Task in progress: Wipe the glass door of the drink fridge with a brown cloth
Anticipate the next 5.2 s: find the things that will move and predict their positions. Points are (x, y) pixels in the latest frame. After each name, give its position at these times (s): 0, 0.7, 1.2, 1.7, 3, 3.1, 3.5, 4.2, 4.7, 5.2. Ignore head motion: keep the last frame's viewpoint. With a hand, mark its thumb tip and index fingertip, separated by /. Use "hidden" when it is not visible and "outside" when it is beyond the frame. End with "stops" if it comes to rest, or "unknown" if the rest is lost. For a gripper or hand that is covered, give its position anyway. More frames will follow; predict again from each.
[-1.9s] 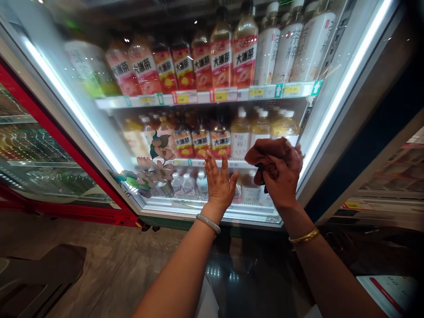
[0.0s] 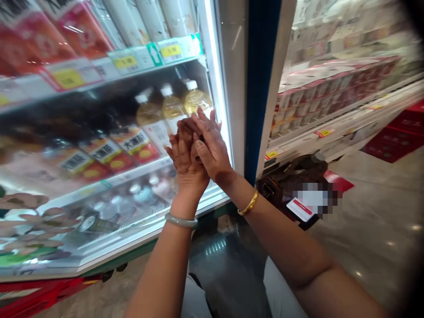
brown cloth: (189, 137) (160, 136) (151, 130) (199, 131) (146, 139) (149, 138) (123, 142) (167, 148) (165, 153) (159, 159)
left hand: (206, 152)/(195, 131) (156, 140)/(145, 127) (153, 137)/(129, 117) (209, 149)/(200, 121) (153, 141)/(141, 128) (158, 143)/(143, 127) (142, 143)/(119, 138) (180, 153)/(179, 143) (178, 158)/(179, 150) (175, 164)/(175, 158)
right hand: (196, 141)/(191, 110) (204, 138)/(199, 110) (204, 140)/(200, 110) (203, 137)/(203, 110) (190, 151)/(164, 132) (185, 154)/(167, 131) (181, 160)/(157, 151) (190, 145)/(177, 124) (184, 148)/(170, 126) (181, 148)/(164, 127)

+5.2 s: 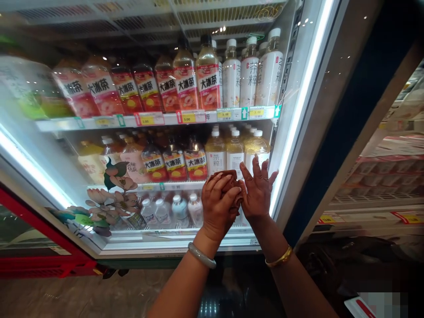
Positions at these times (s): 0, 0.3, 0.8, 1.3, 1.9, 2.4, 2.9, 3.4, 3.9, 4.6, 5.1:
brown cloth: (225, 185) (206, 183) (209, 182) (196, 182) (194, 183) (205, 186) (205, 184) (214, 182) (226, 182) (258, 189) (271, 177)
left hand: (236, 194)/(239, 189) (213, 184)/(210, 176) (217, 186)/(215, 178) (203, 183)/(198, 173) (201, 183)/(195, 172) (212, 188)/(208, 178) (212, 186)/(208, 177) (216, 183)/(213, 172) (236, 189)/(232, 176) (274, 200)/(273, 180) unknown
right hand: (242, 180)/(243, 163) (240, 181)/(243, 164) (239, 181)/(243, 164) (240, 182)/(241, 166) (234, 185)/(237, 168) (234, 185)/(237, 167) (234, 186)/(236, 168) (239, 184)/(237, 167) (256, 180)/(257, 163) (271, 183)/(266, 165) (263, 196)/(267, 176)

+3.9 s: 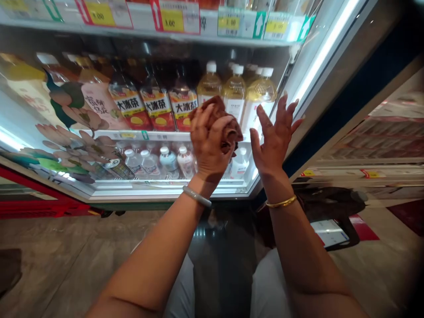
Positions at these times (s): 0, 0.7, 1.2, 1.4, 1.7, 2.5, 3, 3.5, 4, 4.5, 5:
brown cloth: (221, 126) (256, 136) (275, 121) (285, 113) (249, 137) (279, 92) (268, 97) (255, 102) (242, 108) outside hidden
left hand: (232, 135)/(229, 117) (271, 148)/(276, 126) unknown
right hand: (254, 128)/(259, 107) (271, 130)/(269, 110) (259, 145)/(268, 122) (268, 128)/(277, 108) (257, 141)/(243, 137) (281, 111)/(276, 98) unknown

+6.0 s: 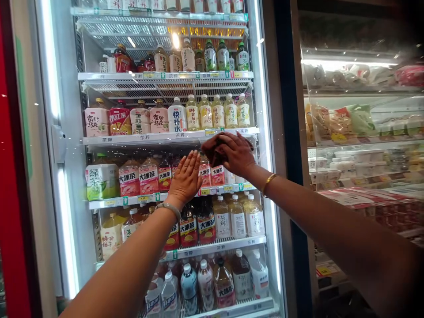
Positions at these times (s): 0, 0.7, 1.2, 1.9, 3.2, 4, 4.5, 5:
brown cloth: (222, 148) (204, 170) (197, 178) (203, 170) (209, 226) (212, 202) (226, 214) (235, 226)
left hand: (200, 176)/(202, 157) (184, 178)/(186, 166) (175, 175)/(171, 155) (172, 180)/(170, 160) (171, 216)/(170, 196) (172, 216)/(170, 197) (172, 216)/(169, 197) (189, 234)/(182, 217)
right hand: (221, 164)/(217, 152) (201, 180)/(203, 177) (194, 183)/(191, 181) (193, 171)/(192, 167) (197, 234)/(194, 234) (193, 205)/(192, 202) (207, 218)/(203, 218) (219, 229)/(215, 230)

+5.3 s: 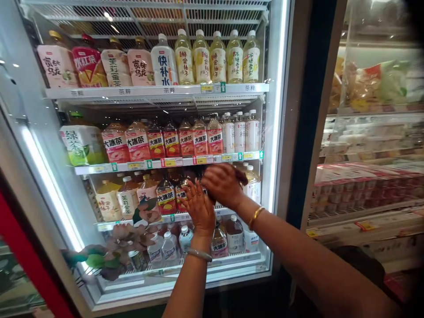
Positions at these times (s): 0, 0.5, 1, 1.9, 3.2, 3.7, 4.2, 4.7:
brown cloth: (224, 180) (247, 190) (262, 195) (276, 216) (258, 211) (263, 205) (260, 204) (276, 207)
left hand: (203, 198)/(194, 183) (225, 205)/(218, 190) (243, 213)/(241, 196) (249, 227)/(248, 210) (244, 228)/(237, 211) (270, 240)/(258, 215) (266, 219)/(260, 201) (278, 217)/(279, 201)
right hand: (211, 185)/(205, 182) (233, 195)/(228, 189) (251, 199)/(247, 193) (265, 215)/(261, 209) (250, 213)/(246, 207) (259, 207)/(257, 198) (276, 207)/(261, 197) (277, 197)/(271, 184)

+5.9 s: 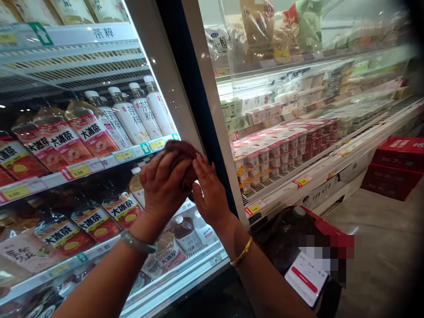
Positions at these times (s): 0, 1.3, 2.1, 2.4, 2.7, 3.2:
brown cloth: (178, 163) (193, 188) (194, 191) (200, 208) (196, 197) (189, 200)
left hand: (190, 177)/(190, 163) (203, 197)/(196, 172) (201, 201)/(196, 184) (208, 212)/(203, 201) (203, 209)/(200, 198) (195, 210)/(194, 199)
right hand: (195, 185)/(193, 161) (203, 193)/(201, 172) (199, 196)/(198, 174) (205, 199)/(196, 185) (203, 206)/(198, 185) (205, 194)/(193, 179)

